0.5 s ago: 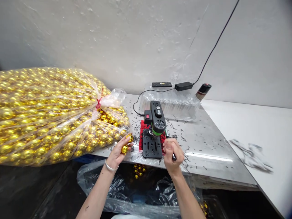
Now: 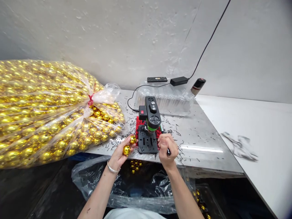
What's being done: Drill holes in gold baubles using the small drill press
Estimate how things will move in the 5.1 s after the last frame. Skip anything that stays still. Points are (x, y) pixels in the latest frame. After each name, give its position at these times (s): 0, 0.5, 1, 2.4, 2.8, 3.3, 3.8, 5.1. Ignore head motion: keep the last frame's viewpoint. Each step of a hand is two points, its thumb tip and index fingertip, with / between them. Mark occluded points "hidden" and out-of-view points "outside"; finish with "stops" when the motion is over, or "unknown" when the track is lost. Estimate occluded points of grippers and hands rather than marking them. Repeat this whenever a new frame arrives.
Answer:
gold bauble: (133, 141) (136, 139) (146, 139) (149, 139) (148, 139) (141, 178) hidden hidden
gold bauble: (126, 150) (131, 150) hidden hidden hidden (130, 188) (134, 172) (148, 138)
left hand: (131, 139)/(133, 134) (138, 139)/(138, 134) (148, 141)/(147, 136) (151, 141)/(148, 138) (151, 140)/(148, 136) (144, 174)/(140, 184) (135, 170)/(138, 162) (150, 140)/(149, 135)
right hand: (163, 140)/(160, 149) (164, 138)/(161, 148) (164, 138)/(160, 146) (161, 148)/(156, 151) (164, 141)/(160, 149) (164, 137)/(161, 147) (164, 138)/(161, 148) (163, 141)/(159, 149)

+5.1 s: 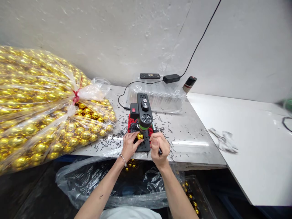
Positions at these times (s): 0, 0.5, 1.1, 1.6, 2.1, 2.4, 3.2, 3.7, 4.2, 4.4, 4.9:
gold bauble: (140, 136) (141, 137) (141, 137) (140, 138) (134, 168) hidden hidden hidden hidden hidden hidden
gold bauble: hidden hidden hidden hidden hidden hidden (100, 125) (133, 137) (138, 136) (140, 136) (141, 137)
left hand: (142, 138)/(141, 133) (143, 139)/(142, 134) (143, 139)/(142, 133) (143, 140)/(141, 134) (137, 171)/(137, 160) (112, 138)/(115, 134) (103, 126)/(105, 120) (136, 137)/(135, 134) (140, 138)/(140, 133) (140, 138)/(141, 132) (142, 139)/(142, 134)
right hand: (155, 140)/(151, 148) (153, 146)/(148, 150) (156, 142)/(153, 150) (156, 139)/(153, 150) (156, 140)/(151, 148) (156, 140)/(151, 148) (155, 140)/(151, 149) (155, 140)/(151, 150) (154, 141)/(150, 150) stops

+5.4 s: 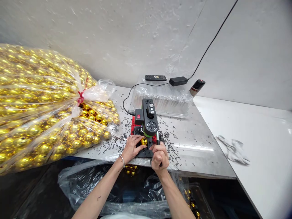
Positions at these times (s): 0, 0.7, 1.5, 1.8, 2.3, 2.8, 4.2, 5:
black drill press lever handle: (160, 158) (169, 154) (165, 159) (164, 158) (164, 159) (164, 158) (168, 148) (168, 148)
gold bauble: hidden hidden hidden (110, 122) (123, 144) (129, 149) (133, 157) (130, 161)
left hand: (145, 145)/(145, 138) (144, 147)/(143, 140) (109, 128)/(112, 125) (111, 126)/(112, 120) (126, 146)/(126, 137) (130, 150)/(131, 147) (133, 162)/(134, 150) (131, 166)/(132, 155)
right hand: (158, 156)/(152, 158) (164, 143)/(159, 154) (161, 147)/(156, 157) (160, 148)/(156, 157) (161, 148)/(156, 158) (161, 148)/(156, 157) (135, 161)/(136, 151) (131, 163)/(133, 155)

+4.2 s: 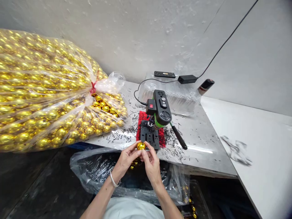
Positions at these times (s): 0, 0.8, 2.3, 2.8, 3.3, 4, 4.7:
gold bauble: hidden hidden hidden (118, 112) (121, 126) (147, 133) (147, 132)
left hand: (141, 151)/(142, 142) (139, 154)/(139, 146) (113, 113)/(115, 111) (119, 113)/(119, 112) (119, 125)/(121, 119) (150, 135)/(147, 129) (149, 135)/(148, 129)

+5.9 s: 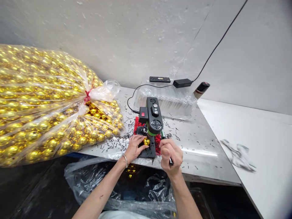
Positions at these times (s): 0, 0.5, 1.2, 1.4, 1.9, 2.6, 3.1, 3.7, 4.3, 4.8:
black drill press lever handle: (169, 156) (163, 156) (169, 155) (171, 154) (168, 154) (167, 155) (167, 157) (167, 157) (160, 156) (172, 154)
gold bauble: (146, 142) (147, 142) (147, 141) (143, 157) hidden hidden hidden hidden hidden hidden
gold bauble: hidden hidden hidden hidden hidden (110, 122) (140, 139) (147, 142) (147, 141) (143, 151)
left hand: (148, 145)/(148, 138) (148, 145)/(148, 138) (148, 144)/(148, 137) (143, 161)/(145, 151) (115, 126)/(117, 125) (115, 121)/(115, 118) (143, 138)/(140, 135) (149, 145)/(148, 138) (149, 146)/(148, 139) (146, 156)/(144, 147)
right hand: (163, 149)/(160, 155) (160, 154)/(156, 157) (165, 146)/(160, 156) (166, 142)/(163, 154) (163, 146)/(160, 155) (162, 147)/(159, 156) (163, 147)/(159, 156) (163, 149)/(158, 157) (159, 155)/(154, 158) (166, 143)/(162, 154)

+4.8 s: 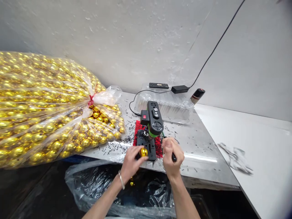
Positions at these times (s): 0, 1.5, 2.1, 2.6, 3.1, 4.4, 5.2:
black drill press lever handle: (172, 153) (168, 156) (167, 157) (163, 157) (166, 157) (169, 155) (168, 155)
gold bauble: hidden hidden hidden hidden hidden (121, 127) (140, 144)
left hand: (146, 157)/(145, 149) (144, 144)/(142, 139) (149, 147)/(147, 141) (148, 147)/(147, 141) (148, 146)/(148, 140) (123, 129)/(122, 127) (143, 145)/(140, 137)
right hand: (167, 143)/(163, 153) (164, 147)/(159, 155) (163, 148)/(160, 156) (162, 155)/(156, 158) (163, 149)/(158, 156) (165, 146)/(160, 154) (164, 146)/(160, 155)

